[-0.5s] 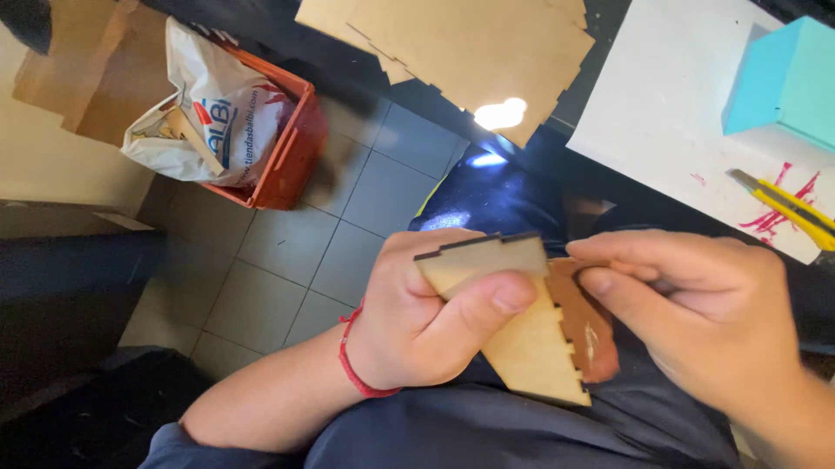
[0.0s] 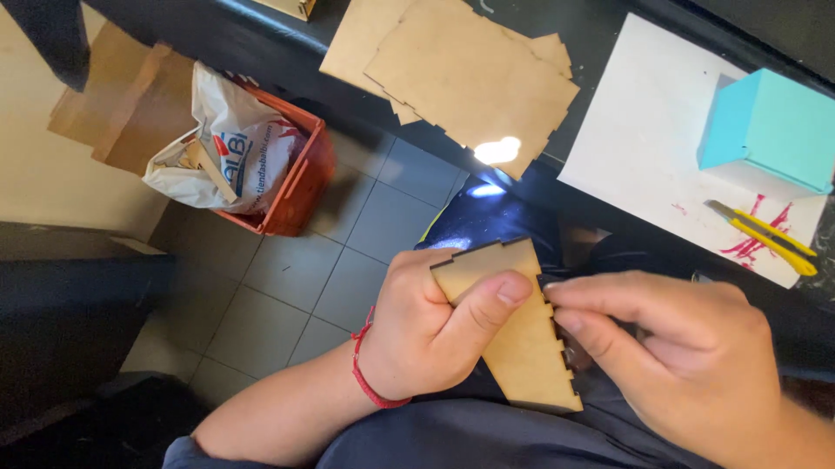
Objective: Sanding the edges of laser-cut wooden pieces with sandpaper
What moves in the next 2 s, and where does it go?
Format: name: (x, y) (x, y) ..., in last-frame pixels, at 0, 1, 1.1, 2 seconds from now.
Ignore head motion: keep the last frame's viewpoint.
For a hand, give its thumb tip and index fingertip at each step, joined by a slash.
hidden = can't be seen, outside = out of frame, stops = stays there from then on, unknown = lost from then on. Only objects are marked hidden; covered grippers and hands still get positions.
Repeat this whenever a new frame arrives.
reddish-brown sandpaper: (561, 317) (579, 323) (580, 327) (561, 297)
left hand: (518, 279)/(469, 322) (532, 291)/(540, 285) (532, 292)/(484, 322) (523, 287)/(476, 327)
right hand: (566, 311)/(558, 290) (585, 357)/(587, 350) (583, 330)/(586, 330) (567, 304)/(562, 288)

